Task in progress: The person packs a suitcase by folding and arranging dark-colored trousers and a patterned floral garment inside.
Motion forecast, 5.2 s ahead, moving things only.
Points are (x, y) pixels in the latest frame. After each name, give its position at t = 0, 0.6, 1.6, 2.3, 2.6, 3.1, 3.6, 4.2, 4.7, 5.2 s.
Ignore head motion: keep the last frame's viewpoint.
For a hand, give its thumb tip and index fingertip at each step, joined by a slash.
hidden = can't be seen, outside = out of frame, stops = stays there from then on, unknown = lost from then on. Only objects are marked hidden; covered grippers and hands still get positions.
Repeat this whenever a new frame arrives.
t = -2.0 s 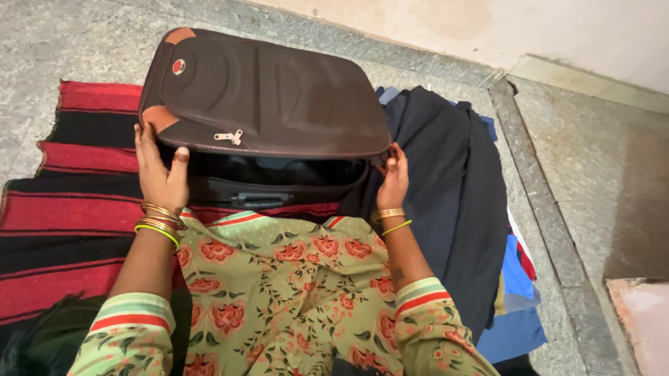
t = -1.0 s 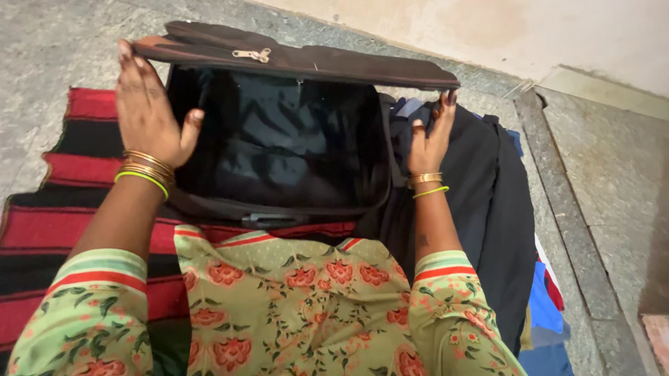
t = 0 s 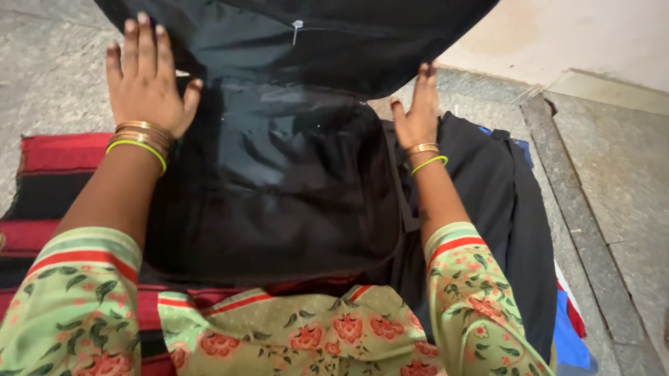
dark brown suitcase: (277, 157) (276, 157) (262, 153) (256, 161) (253, 171) (241, 174) stops
left hand: (199, 81)/(154, 30) (194, 115)/(164, 75) (176, 145)/(137, 113) (173, 209)/(115, 188) (191, 238)/(129, 219) (222, 300)/(202, 248) (240, 323)/(242, 289) (243, 301)/(235, 266) (241, 304)/(235, 266) (252, 282)/(248, 256)
right hand: (395, 102)/(427, 64) (366, 114)/(385, 88) (370, 160)/(388, 136) (365, 203)/(391, 180) (354, 226)/(385, 201) (311, 282)/(333, 242) (314, 334)/(311, 313) (326, 311)/(325, 293) (326, 308)/(328, 295) (357, 262)/(370, 227)

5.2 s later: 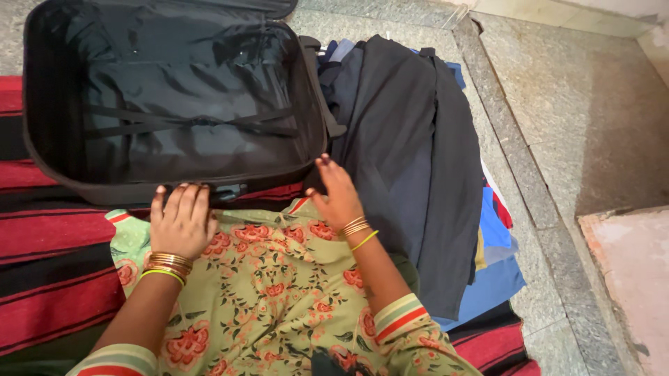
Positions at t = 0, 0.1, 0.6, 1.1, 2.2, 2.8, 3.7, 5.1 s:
black trousers: (408, 157) (408, 157) (408, 157) (408, 157) (409, 165) (412, 166) (415, 166) (394, 133)
left hand: (210, 213)/(203, 188) (214, 214)/(207, 187) (212, 212)/(198, 180) (208, 214)/(197, 180) (203, 214)/(192, 177) stops
right hand: (310, 191)/(321, 158) (296, 199)/(308, 162) (295, 204)/(304, 169) (418, 183)/(428, 180) (467, 221)/(478, 215) (473, 230)/(479, 235) (496, 228)/(502, 230) (341, 217)/(348, 191)

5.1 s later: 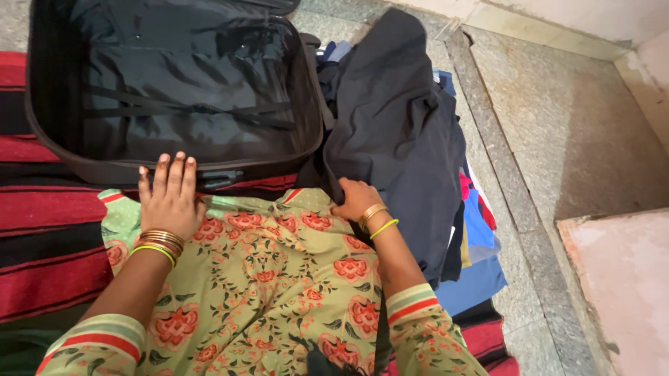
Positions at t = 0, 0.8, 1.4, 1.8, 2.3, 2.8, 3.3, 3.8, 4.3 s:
black trousers: (389, 131) (382, 143) (363, 154) (361, 155) (363, 154) (362, 155) (356, 149) (349, 151) (344, 151)
left hand: (198, 200)/(189, 159) (206, 202)/(187, 158) (269, 265)/(280, 250) (272, 316)/(266, 305) (278, 271)/(278, 263) (281, 254)/(281, 258) (268, 247)/(270, 253) (266, 242)/(268, 247) (260, 240)/(262, 244)
right hand: (333, 211)/(341, 186) (375, 213)/(381, 189) (305, 277)/(302, 257) (337, 215)/(357, 210) (358, 216)/(366, 220) (354, 203)/(378, 205) (370, 217)/(377, 216) (328, 233)/(328, 221) (322, 222)/(324, 214)

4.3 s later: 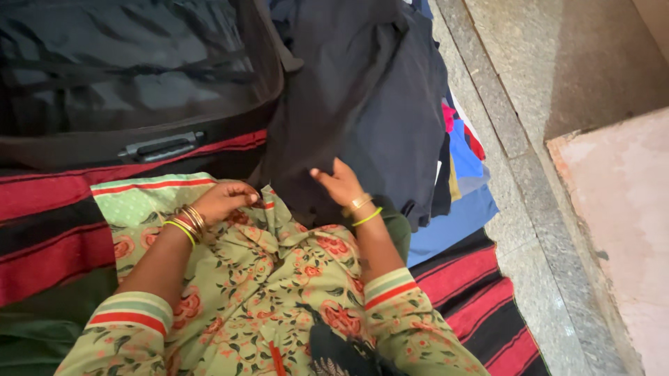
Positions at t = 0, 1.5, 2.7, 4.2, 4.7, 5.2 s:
black trousers: (326, 94) (332, 88) (385, 50) (327, 79) stops
left hand: (252, 197)/(255, 202) (263, 225)/(265, 215) (326, 210)/(323, 209) (254, 204)/(238, 170) (240, 181)/(263, 177) (277, 171)/(291, 161)
right hand: (313, 172)/(313, 164) (353, 155)/(360, 156) (493, 98)/(492, 80) (331, 187)/(315, 181) (309, 206)/(307, 200) (326, 184)/(309, 183)

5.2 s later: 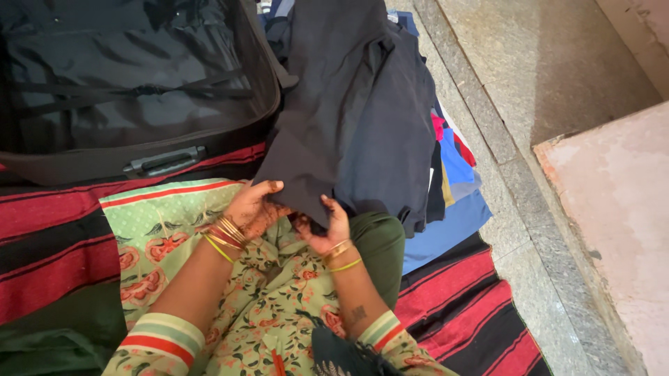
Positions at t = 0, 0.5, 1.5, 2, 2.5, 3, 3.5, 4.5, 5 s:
black trousers: (324, 99) (324, 115) (362, 106) (331, 120) (325, 125) (336, 106) (332, 109) (333, 104) (341, 95)
left hand: (278, 184)/(291, 175) (279, 229)/(283, 222) (309, 177)/(315, 164) (251, 247)/(282, 214) (250, 254)/(263, 244) (289, 168)/(281, 156) (281, 185)/(272, 172) (300, 191)/(303, 183) (291, 189)/(297, 176)
right hand: (325, 196)/(309, 195) (338, 226)/(338, 227) (403, 194)/(429, 183) (352, 265)/(345, 231) (342, 261)/(333, 250) (357, 183)/(362, 189) (342, 198)/(349, 194) (337, 207)/(335, 184) (373, 194)/(363, 173)

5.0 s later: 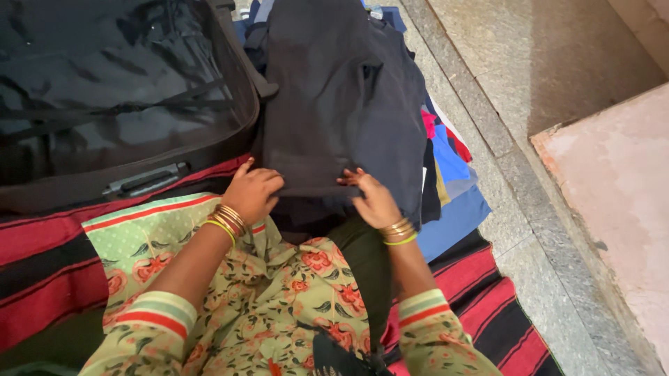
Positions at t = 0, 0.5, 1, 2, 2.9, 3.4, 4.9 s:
black trousers: (316, 99) (324, 120) (323, 114) (321, 102) (326, 101) (323, 111) (325, 116)
left hand: (274, 199)/(279, 185) (280, 235)/(283, 226) (297, 229)/(297, 197) (287, 179)/(270, 162) (296, 183)/(295, 165) (289, 198)/(283, 189) (291, 206)/(289, 198)
right hand: (356, 198)/(345, 177) (366, 227)/(360, 211) (360, 186)/(362, 181) (349, 183)/(356, 168) (366, 187)/(367, 170) (365, 201)/(370, 187) (374, 203)/(370, 193)

